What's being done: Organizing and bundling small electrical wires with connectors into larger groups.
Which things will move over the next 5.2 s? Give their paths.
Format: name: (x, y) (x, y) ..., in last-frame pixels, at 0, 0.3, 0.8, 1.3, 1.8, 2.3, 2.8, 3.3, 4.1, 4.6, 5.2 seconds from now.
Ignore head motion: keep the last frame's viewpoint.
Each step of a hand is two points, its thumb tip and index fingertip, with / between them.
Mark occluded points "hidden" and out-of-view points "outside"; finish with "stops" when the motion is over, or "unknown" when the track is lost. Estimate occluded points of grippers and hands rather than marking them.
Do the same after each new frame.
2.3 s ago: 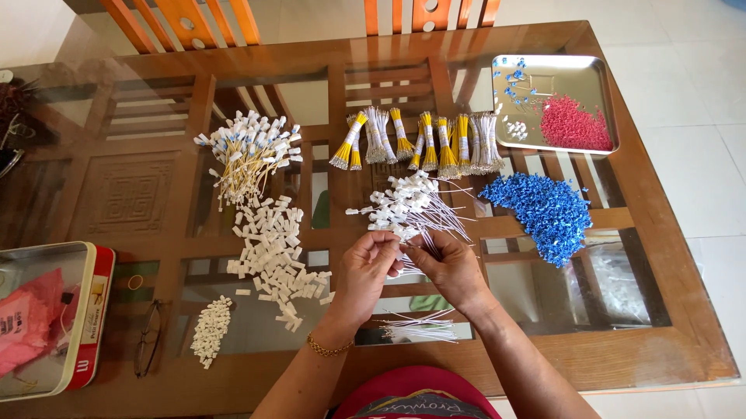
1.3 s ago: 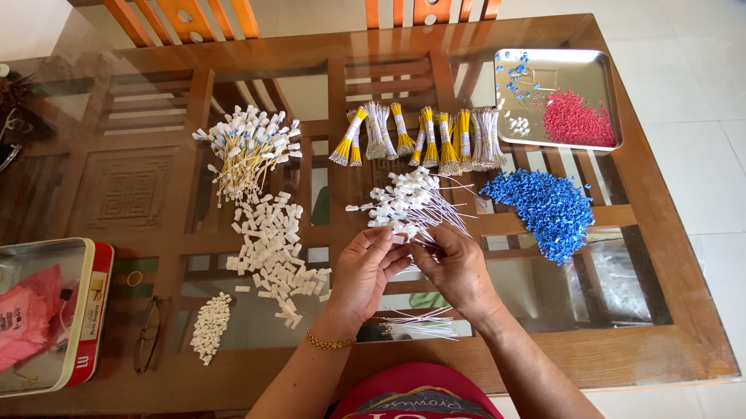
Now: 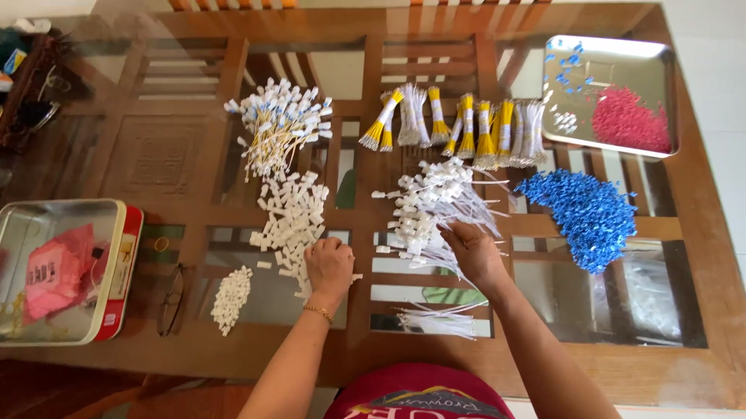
thin white wire: hidden (458, 229) (462, 232) (460, 232) (452, 233) (451, 231) (445, 231) (431, 243) (444, 276) stops
small white connector housing: hidden (392, 228) (439, 223) (436, 227) (434, 229) (436, 227) (434, 226) (419, 240) (425, 284) stops
small white connector housing: hidden hidden hidden hidden hidden hidden hidden hidden (382, 242) (434, 229) (429, 229)
left hand: (351, 256)/(347, 253) (388, 235)/(388, 226) (432, 228)/(439, 217) (426, 231)/(430, 216) (424, 231)/(428, 219) (427, 229)/(430, 219) (426, 231)/(429, 223) (422, 247)/(421, 233) (381, 248)/(381, 242) (431, 231)/(435, 228) (422, 224)/(432, 222)
right hand: (442, 236)/(440, 237) (452, 231)/(453, 218) (450, 242)/(454, 233) (449, 243)/(453, 233) (448, 244)/(448, 239) (451, 239)/(450, 241) (443, 240)/(444, 241) (434, 249)/(440, 251) (447, 235)/(449, 234) (442, 241)/(444, 237) (450, 238)/(451, 235)

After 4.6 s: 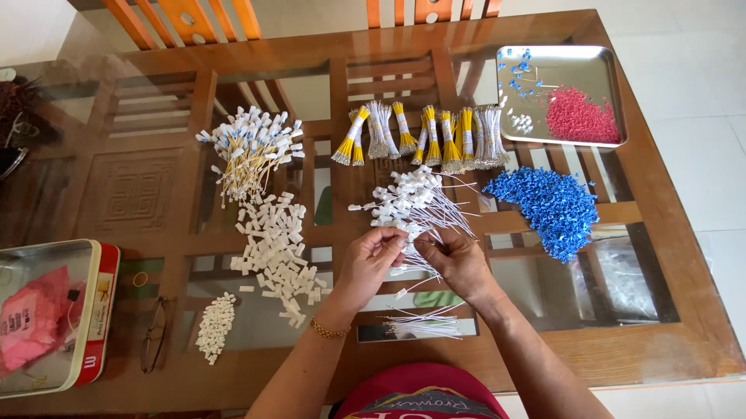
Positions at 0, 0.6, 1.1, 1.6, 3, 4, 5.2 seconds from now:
thin white wire: hidden hidden hidden hidden (425, 237) (422, 241) (404, 245)
small white connector housing: hidden hidden hidden hidden (372, 243) (400, 233) (391, 242)
left hand: (402, 240)/(406, 237) (393, 234)/(402, 231) (395, 236)/(401, 231) (398, 237)/(404, 233) (375, 253)/(373, 236) (389, 229)/(391, 224) (386, 242)/(381, 233)

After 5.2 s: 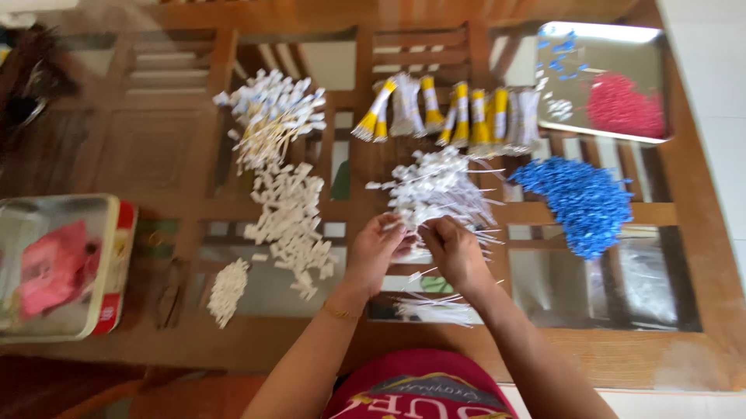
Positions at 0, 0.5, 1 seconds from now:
small white connector housing: hidden (320, 248) (402, 229)
left hand: (402, 227)/(397, 217) (338, 270)/(330, 258) (399, 239)/(400, 225)

